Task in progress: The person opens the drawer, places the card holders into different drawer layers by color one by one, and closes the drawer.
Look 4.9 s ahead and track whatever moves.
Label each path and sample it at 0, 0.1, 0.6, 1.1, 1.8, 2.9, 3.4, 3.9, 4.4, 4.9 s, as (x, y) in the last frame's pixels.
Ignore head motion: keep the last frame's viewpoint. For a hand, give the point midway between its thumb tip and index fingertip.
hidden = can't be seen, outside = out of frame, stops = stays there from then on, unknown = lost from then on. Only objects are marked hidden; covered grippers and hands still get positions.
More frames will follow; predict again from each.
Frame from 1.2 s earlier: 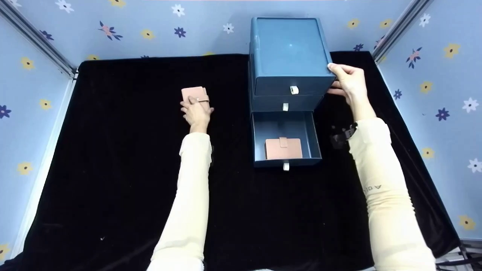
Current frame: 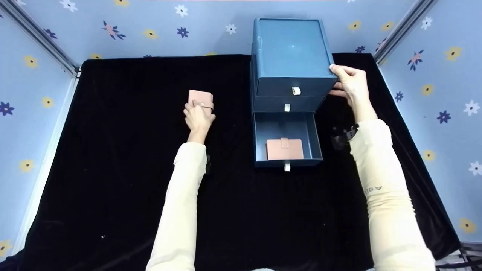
pink card holder with snap strap: (200, 102) (202, 104) (211, 106) (222, 111) (248, 126) (283, 134) (280, 137) (276, 135) stops
left hand: (199, 105) (200, 106) (209, 111) (216, 117) (238, 131) (271, 136) (276, 130) (276, 133) (279, 145) (284, 161)

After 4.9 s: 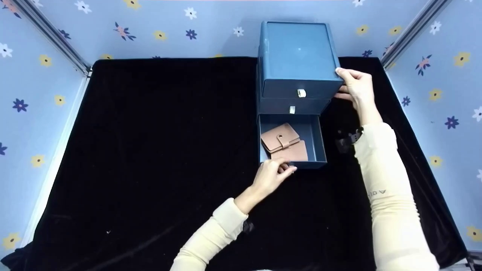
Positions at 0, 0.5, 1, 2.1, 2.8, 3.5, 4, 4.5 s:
blue plastic drawer with white pull tab: (292, 145) (292, 145) (292, 144) (291, 135) (289, 127) (287, 121) stops
left hand: (288, 162) (287, 170) (289, 169) (286, 150) (284, 132) (283, 121) stops

